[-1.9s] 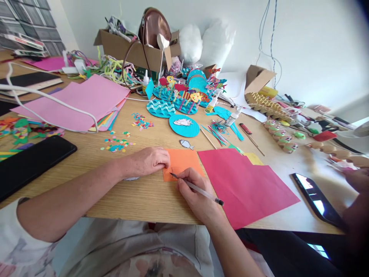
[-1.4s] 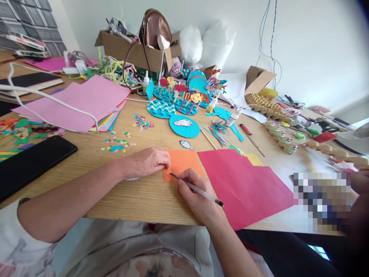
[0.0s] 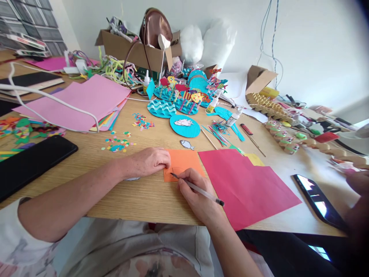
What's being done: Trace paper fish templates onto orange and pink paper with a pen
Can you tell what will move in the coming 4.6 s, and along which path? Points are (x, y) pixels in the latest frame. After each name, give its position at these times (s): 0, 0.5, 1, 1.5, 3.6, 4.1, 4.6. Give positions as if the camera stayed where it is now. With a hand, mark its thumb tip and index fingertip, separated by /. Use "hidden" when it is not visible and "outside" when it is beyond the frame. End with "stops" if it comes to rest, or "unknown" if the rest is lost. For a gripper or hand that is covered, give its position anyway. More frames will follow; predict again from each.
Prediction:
clear ballpoint pen with black end: (197, 189) (198, 188) (198, 188) (198, 188) (217, 216) (222, 217) (215, 222)
left hand: (167, 166)/(166, 172) (167, 165)/(167, 172) (167, 166)/(167, 172) (167, 166)/(166, 172) (176, 123)/(181, 122) (148, 167)/(155, 165) (127, 174)/(137, 172)
right hand: (181, 181)/(178, 183) (180, 181)/(178, 183) (180, 180)/(178, 183) (181, 180)/(179, 183) (208, 210)/(202, 210) (213, 214)/(208, 208) (204, 210)/(197, 210)

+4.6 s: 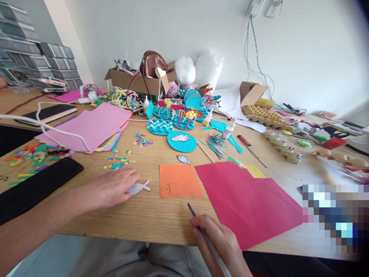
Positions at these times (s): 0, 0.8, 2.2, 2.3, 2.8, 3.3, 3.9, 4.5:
clear ballpoint pen with black end: (208, 240) (208, 238) (220, 186) (209, 180) (194, 178) stops
long white paper fish template: (135, 189) (178, 174) (174, 175) stops
left hand: (126, 191)/(135, 188) (171, 176)/(175, 174) (161, 171)/(165, 180) (161, 172)/(166, 180) (160, 173)/(167, 181) (160, 175)/(172, 181) stops
right hand: (198, 227)/(191, 227) (200, 228)/(193, 229) (203, 176)/(196, 177) (196, 173)/(190, 172) (184, 175)/(179, 172) stops

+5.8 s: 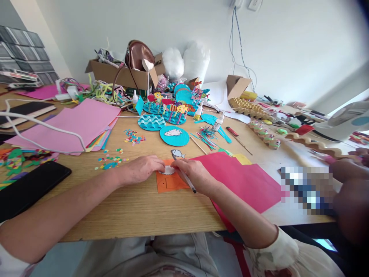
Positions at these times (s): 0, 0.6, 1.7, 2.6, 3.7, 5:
right hand: (179, 171)/(172, 169) (179, 170)/(172, 169) (177, 170)/(171, 167) (172, 173)/(168, 174) (167, 173)/(165, 173) (168, 174)/(165, 174)

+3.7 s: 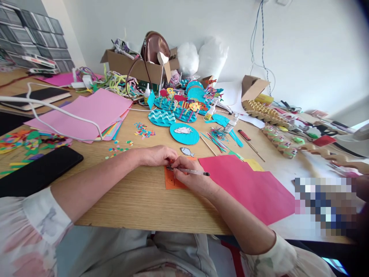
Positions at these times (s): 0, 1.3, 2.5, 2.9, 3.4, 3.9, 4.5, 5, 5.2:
clear ballpoint pen with black end: (189, 171) (189, 172) (189, 172) (191, 173) (194, 173) (197, 173) stops
right hand: (176, 171)/(174, 170) (176, 171)/(174, 171) (177, 172)/(174, 172) (178, 172)/(175, 173) (182, 173)/(179, 174) (185, 175)/(182, 175) (186, 175)/(182, 176) (188, 174)/(185, 174) (187, 173)/(186, 174)

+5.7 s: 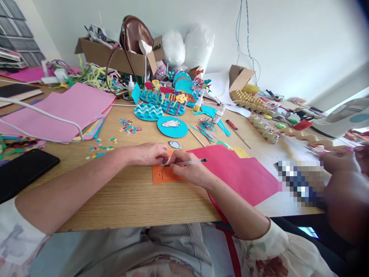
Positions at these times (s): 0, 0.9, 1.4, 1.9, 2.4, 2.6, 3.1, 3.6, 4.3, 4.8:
clear ballpoint pen with black end: (186, 163) (186, 161) (188, 161) (190, 160) (191, 158) (193, 157) (193, 156) (194, 154) (195, 158) (195, 155)
right hand: (174, 166)/(172, 168) (176, 166)/(175, 166) (177, 166)/(176, 166) (179, 165)/(178, 165) (179, 163)/(179, 164) (180, 163)/(180, 163) (180, 162)/(179, 162) (183, 160)/(182, 160) (182, 163)/(180, 163) (183, 159)/(182, 160)

